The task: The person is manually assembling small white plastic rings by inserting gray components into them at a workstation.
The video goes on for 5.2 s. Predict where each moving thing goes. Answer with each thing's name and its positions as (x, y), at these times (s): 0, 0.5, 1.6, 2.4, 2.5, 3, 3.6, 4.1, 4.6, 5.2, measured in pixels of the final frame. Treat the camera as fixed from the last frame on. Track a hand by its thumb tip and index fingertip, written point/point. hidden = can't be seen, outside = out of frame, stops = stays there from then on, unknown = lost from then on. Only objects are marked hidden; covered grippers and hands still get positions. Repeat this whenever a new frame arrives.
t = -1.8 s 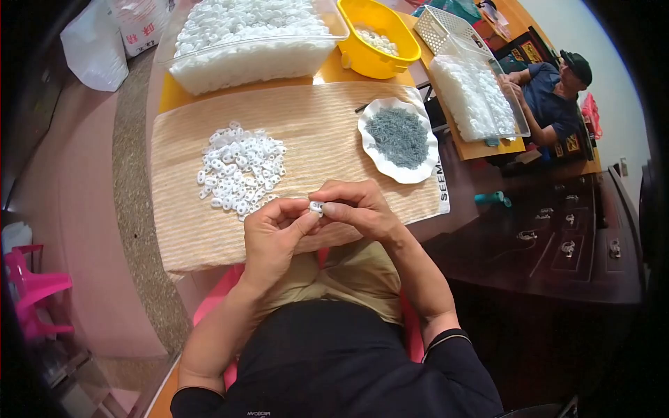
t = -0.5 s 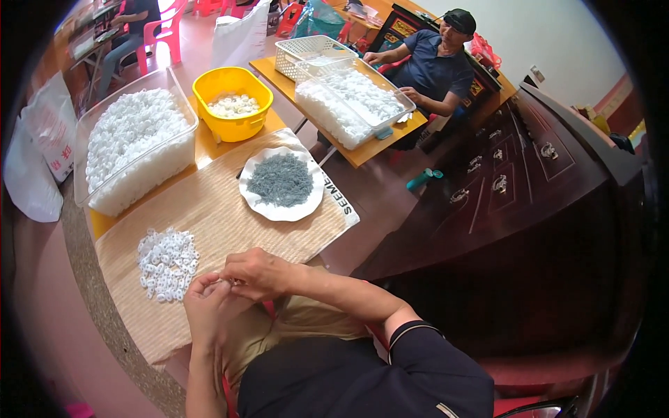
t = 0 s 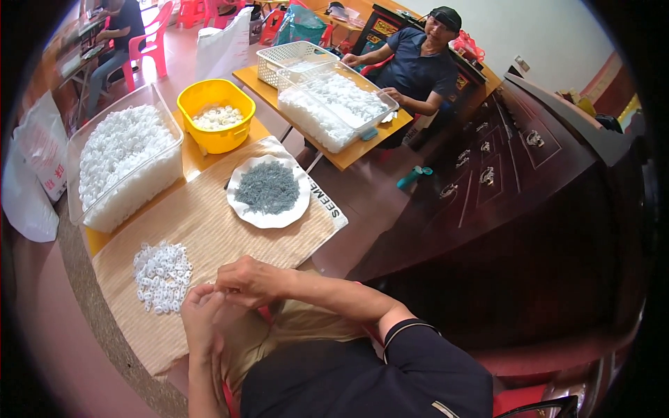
white plastic ring base: hidden hidden hidden hidden hidden hidden hidden hidden (211, 279) (228, 287)
left hand: (219, 294)/(212, 287) (216, 288)/(209, 281) (225, 288)/(219, 281) (229, 289)/(226, 285) (230, 289)/(227, 285) (231, 286)/(230, 283) (233, 287)/(232, 285) (211, 282)/(210, 277) (211, 285)/(213, 284) (221, 288)/(221, 286)
right hand: (230, 296)/(225, 288) (226, 294)/(218, 286) (235, 284)/(232, 276) (225, 95)/(226, 88) (229, 95)/(231, 83) (203, 228)/(199, 220) (200, 266)/(194, 259) (206, 259)/(206, 256) (214, 276)/(216, 281) (261, 226)/(260, 216)

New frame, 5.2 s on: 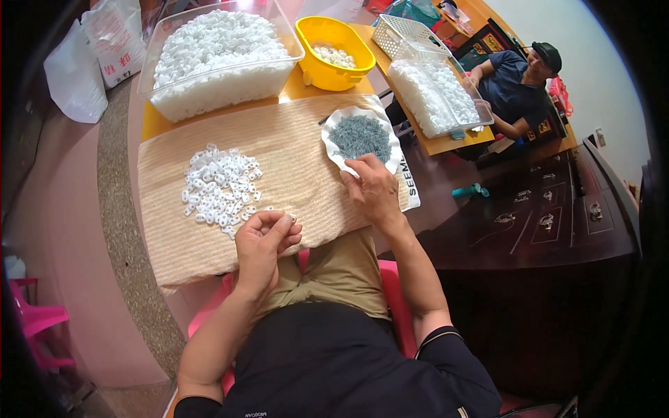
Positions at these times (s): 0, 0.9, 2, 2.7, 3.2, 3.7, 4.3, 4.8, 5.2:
right hand: (347, 174)/(350, 163) (334, 164)/(338, 158) (307, 205)/(303, 203) (297, 220)/(297, 214) (298, 217)/(299, 210) (301, 214)/(299, 210) (300, 215)/(297, 214) stops

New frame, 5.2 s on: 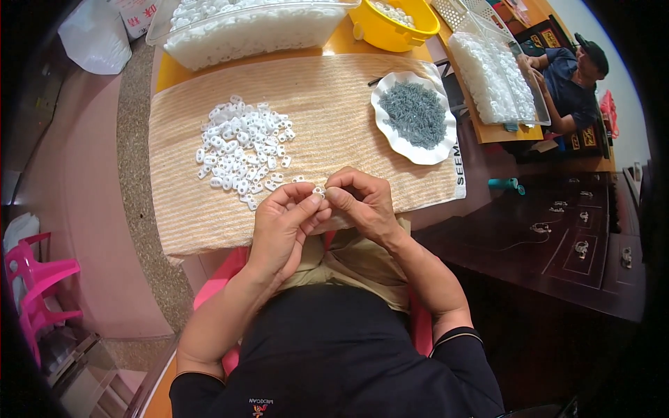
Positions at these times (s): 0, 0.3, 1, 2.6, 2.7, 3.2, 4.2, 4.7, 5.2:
right hand: (331, 192)/(328, 191) (331, 193)/(328, 191) (332, 191)/(328, 192) (329, 192)/(327, 198) (329, 192)/(325, 197) (333, 191)/(327, 191) (329, 190)/(326, 198) (336, 186)/(334, 191) (287, 124)/(287, 120)

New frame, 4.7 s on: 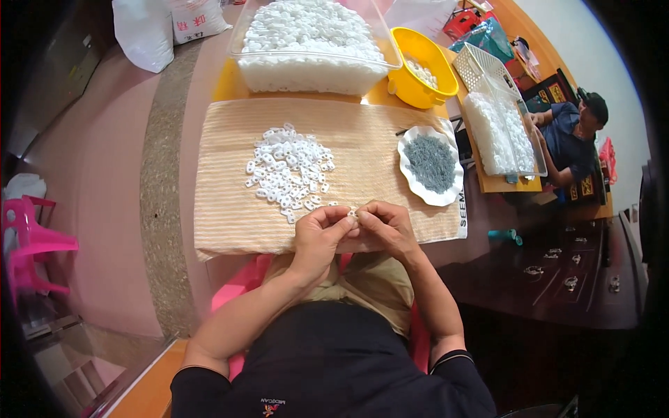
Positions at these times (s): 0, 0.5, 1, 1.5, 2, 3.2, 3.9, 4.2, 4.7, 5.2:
white plastic ring cover: hidden hidden hidden hidden (361, 167) (365, 185) (364, 191) (359, 196) (354, 193) (362, 197)
right hand: (362, 213)/(359, 218) (330, 155)/(329, 152) (298, 136)/(296, 130) (323, 142)/(322, 137) (363, 167)/(361, 164) (372, 185)/(368, 180) (367, 194)/(366, 186) (368, 202)/(367, 196) (362, 198)/(361, 192) (364, 207)/(361, 191)

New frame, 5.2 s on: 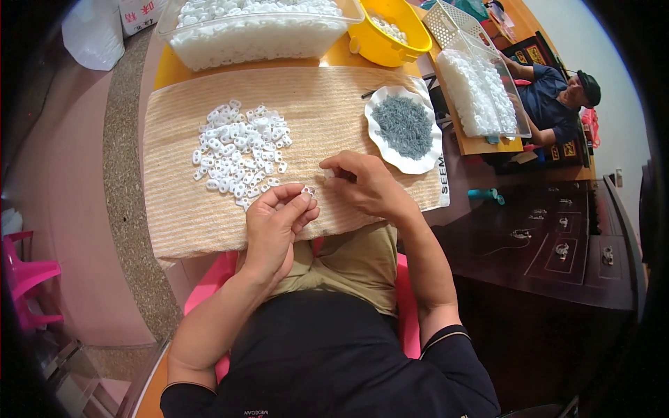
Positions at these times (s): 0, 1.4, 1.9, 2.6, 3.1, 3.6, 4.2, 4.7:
white plastic ring base: (308, 191) (310, 196) (312, 197) (314, 197) (317, 197) (324, 202) stops
white plastic ring cover: (328, 173) (323, 189) (323, 191) (320, 194) (322, 195) (327, 200) stops
left hand: (304, 194)/(302, 189) (306, 198)/(305, 191) (308, 200)/(306, 192) (309, 202)/(309, 193) (311, 202)/(311, 194) (315, 206)/(316, 199) (318, 207)/(313, 203) (321, 207)/(316, 207)
right hand: (332, 184)/(326, 166) (328, 198)/(316, 181) (326, 199)/(315, 182) (324, 202)/(313, 186) (326, 204)/(315, 188) (332, 210)/(320, 191) (331, 213)/(319, 194) (328, 220)/(318, 200)

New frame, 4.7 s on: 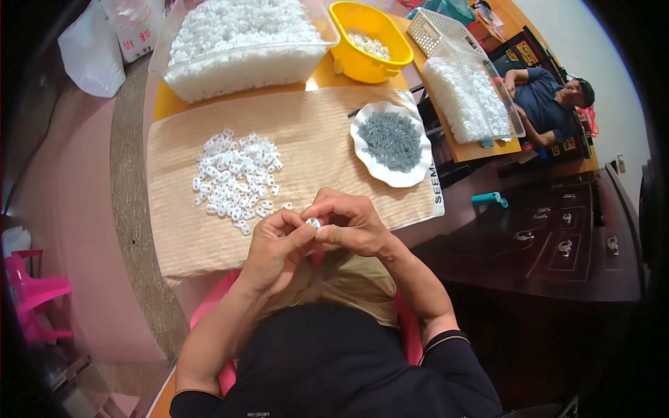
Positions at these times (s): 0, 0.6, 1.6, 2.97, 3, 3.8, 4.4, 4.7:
white plastic ring base: (313, 224) (359, 141) hidden hidden hidden hidden hidden hidden
white plastic ring cover: (314, 223) (359, 141) hidden hidden hidden hidden hidden hidden
left hand: (310, 226)/(306, 226) (308, 217)/(309, 219) (311, 219)/(311, 220) (296, 206)/(294, 207) stops
right hand: (317, 237)/(307, 219) (355, 144)/(352, 140) (285, 171)/(287, 165) (296, 187)/(297, 184) (296, 188)/(297, 185) (271, 158)/(271, 152) (282, 163)/(282, 158) (282, 167)/(283, 157)

